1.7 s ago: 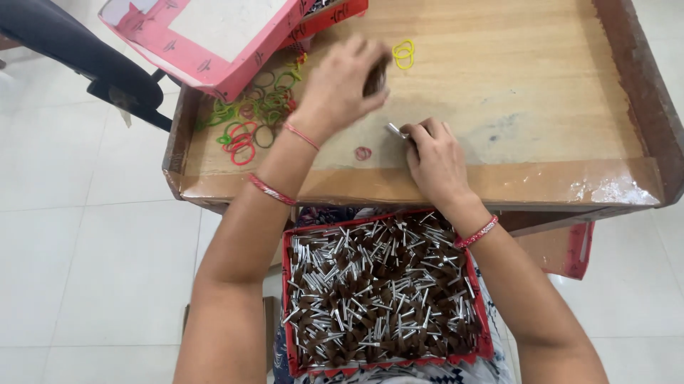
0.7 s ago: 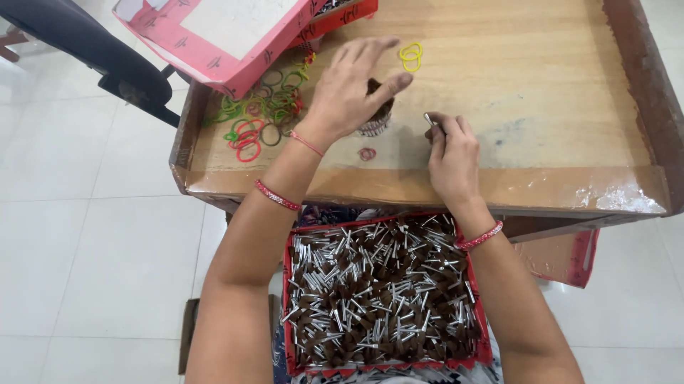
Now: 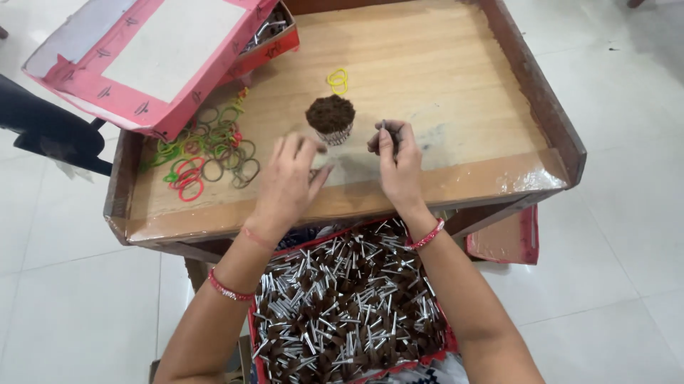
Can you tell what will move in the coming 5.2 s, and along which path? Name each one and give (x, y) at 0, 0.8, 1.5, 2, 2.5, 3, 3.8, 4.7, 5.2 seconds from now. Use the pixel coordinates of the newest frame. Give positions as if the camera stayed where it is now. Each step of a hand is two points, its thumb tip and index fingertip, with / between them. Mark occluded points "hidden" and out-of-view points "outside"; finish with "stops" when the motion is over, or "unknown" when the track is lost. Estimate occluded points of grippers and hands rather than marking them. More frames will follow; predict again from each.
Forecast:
loose bunch of silver-stemmed brush heads: (385, 134) (365, 333) (345, 361) (355, 353) (366, 353) (356, 351) (399, 344) (370, 348) (379, 347)
left hand: (331, 166)/(321, 149) (291, 304)/(283, 297) outside/(338, 383) (327, 361)/(330, 345) (328, 334)/(332, 328) outside/(346, 366) (356, 340)/(355, 329) (346, 362)/(347, 347) (332, 338)/(340, 328)
right hand: (384, 131)/(381, 128) (365, 334)/(359, 348) (356, 348)/(342, 352) (362, 347)/(353, 354) (365, 353)/(358, 364) (358, 345)/(347, 344) (396, 342)/(386, 343) (372, 343)/(363, 348) (375, 346)/(366, 351)

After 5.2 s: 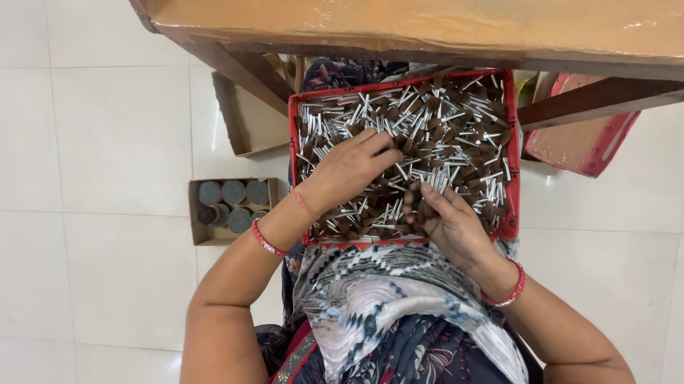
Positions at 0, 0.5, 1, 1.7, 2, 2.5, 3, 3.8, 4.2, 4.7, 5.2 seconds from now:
loose bunch of silver-stemmed brush heads: (432, 189) (422, 189) (426, 190) (410, 188) (411, 206) (423, 196) (413, 193) (405, 192) stops
left hand: (382, 169)/(394, 160) (372, 179)/(392, 162) (372, 161)/(382, 148) (403, 220)/(427, 161) (404, 236)/(427, 196) (367, 159)/(385, 139) (381, 196)/(396, 177) (397, 189)/(403, 146) (390, 162)/(396, 148) (397, 194)/(411, 172) (395, 195)/(419, 165)
right hand: (429, 188)/(414, 190) (421, 191)/(410, 185) (421, 190)/(408, 188) (401, 189)/(393, 184) (400, 208)/(390, 199) (412, 194)/(403, 203) (416, 180)/(395, 183) (392, 195)/(384, 194) (392, 197)/(385, 197) (388, 200)/(383, 199) (390, 201)/(383, 203)

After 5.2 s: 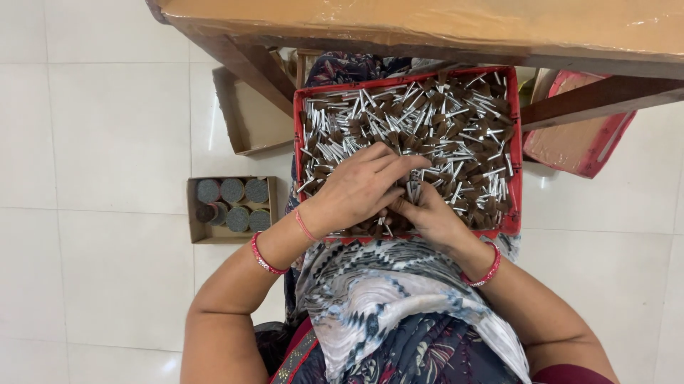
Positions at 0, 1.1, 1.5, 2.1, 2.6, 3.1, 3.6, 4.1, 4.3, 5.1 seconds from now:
loose bunch of silver-stemmed brush heads: (411, 192) (408, 184) (407, 181) (427, 190) (452, 185) (435, 187) (435, 191) (419, 186) (438, 184) (447, 185)
left hand: (399, 191)/(424, 161) (390, 163)/(402, 138) (407, 221)/(406, 149) (409, 168)/(404, 141) (417, 174)/(416, 164) (431, 234)/(448, 152) (358, 134)/(355, 113) (399, 217)/(408, 200) (382, 160)/(388, 145) (380, 188)/(387, 165)
right hand: (392, 197)/(385, 199) (394, 192)/(389, 183) (399, 185)/(390, 181) (414, 190)/(409, 197) (441, 177)/(429, 169) (424, 187)/(415, 179) (421, 186)/(414, 188) (418, 184)/(405, 184) (421, 185)/(415, 179) (440, 186)/(432, 180)

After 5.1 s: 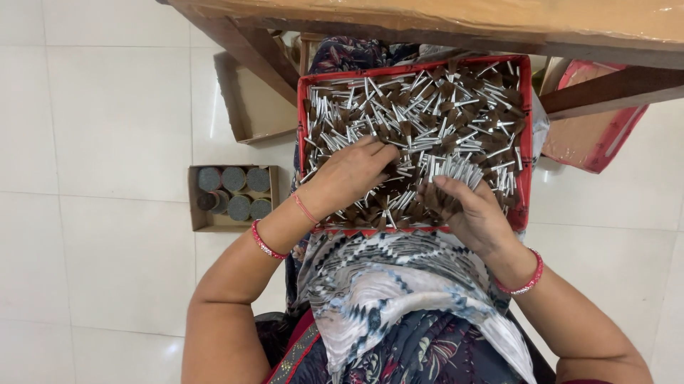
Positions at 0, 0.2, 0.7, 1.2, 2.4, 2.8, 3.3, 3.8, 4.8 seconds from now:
loose bunch of silver-stemmed brush heads: (452, 179) (441, 193) (436, 173) (436, 172) (420, 178) (413, 186) (410, 213) (416, 187) (423, 184)
left hand: (384, 181)/(391, 158) (392, 176)/(400, 157) (400, 210)/(415, 200) (407, 183)/(410, 155) (395, 172)/(403, 151) (406, 224)/(437, 157) (415, 247)/(429, 191) (336, 163)/(336, 152) (391, 183)/(392, 172)
right hand: (445, 180)/(437, 174) (437, 184)/(421, 185) (424, 171)/(416, 167) (420, 171)/(415, 157) (404, 182)/(393, 167) (400, 191)/(390, 179) (406, 207)/(400, 190) (400, 184)/(396, 179) (406, 191)/(404, 178)

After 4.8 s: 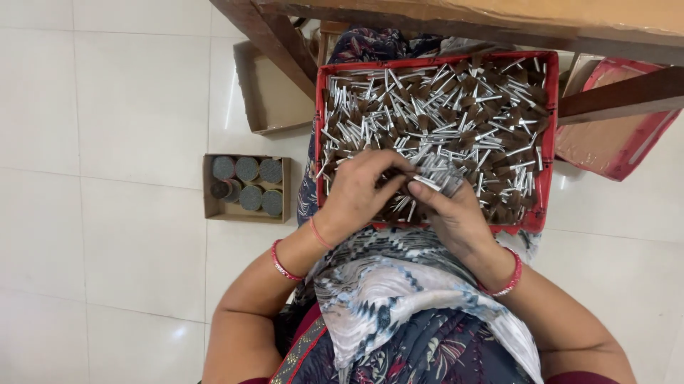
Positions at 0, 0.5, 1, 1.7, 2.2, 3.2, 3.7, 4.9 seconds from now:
loose bunch of silver-stemmed brush heads: (437, 182) (439, 177) (427, 206) (457, 188) (450, 178) (464, 180) (454, 173) (430, 201)
left hand: (405, 179)/(407, 169) (394, 170)/(396, 156) (420, 237)/(444, 187) (386, 173)/(380, 161) (406, 195)/(405, 175) (407, 172)/(404, 160) (411, 191)/(410, 166) (426, 232)/(457, 180)
right hand: (419, 189)/(417, 176) (430, 169)/(420, 167) (409, 207)/(403, 190) (441, 183)/(437, 176) (437, 174)/(433, 169) (450, 182)/(446, 170) (441, 169)/(436, 161) (410, 205)/(408, 184)

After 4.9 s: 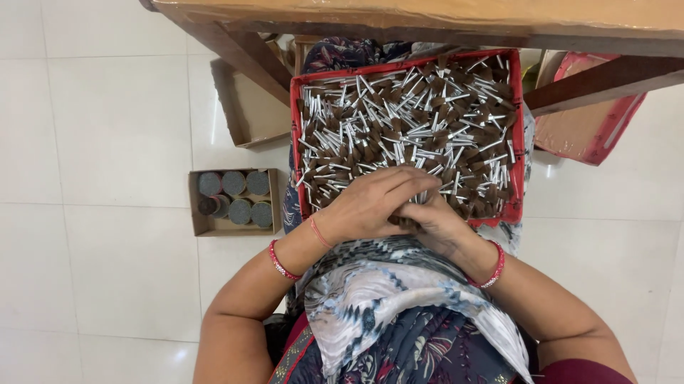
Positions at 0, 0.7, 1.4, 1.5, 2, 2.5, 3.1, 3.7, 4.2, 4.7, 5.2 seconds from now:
loose bunch of silver-stemmed brush heads: (415, 202) (492, 180) (464, 181) (465, 183) (498, 192) (472, 168) (455, 172) (435, 204) (466, 193) (473, 181) (453, 187)
left hand: (411, 232)/(436, 179) (436, 152)/(441, 138) (440, 209)/(456, 195) (440, 218)/(457, 207) (470, 146)/(483, 129) (451, 179)/(447, 161) (427, 192)/(442, 178) (422, 234)/(457, 189) (448, 119)/(472, 107) (436, 184)/(452, 170) (456, 232)/(478, 146)
right hand: (397, 207)/(393, 186) (476, 175)/(475, 165) (457, 179)/(445, 181) (452, 183)/(443, 181) (479, 194)/(479, 187) (460, 162)/(457, 154) (453, 170)/(436, 170) (414, 211)/(411, 190) (448, 195)/(444, 188) (469, 171)/(454, 165) (435, 193)/(433, 172)

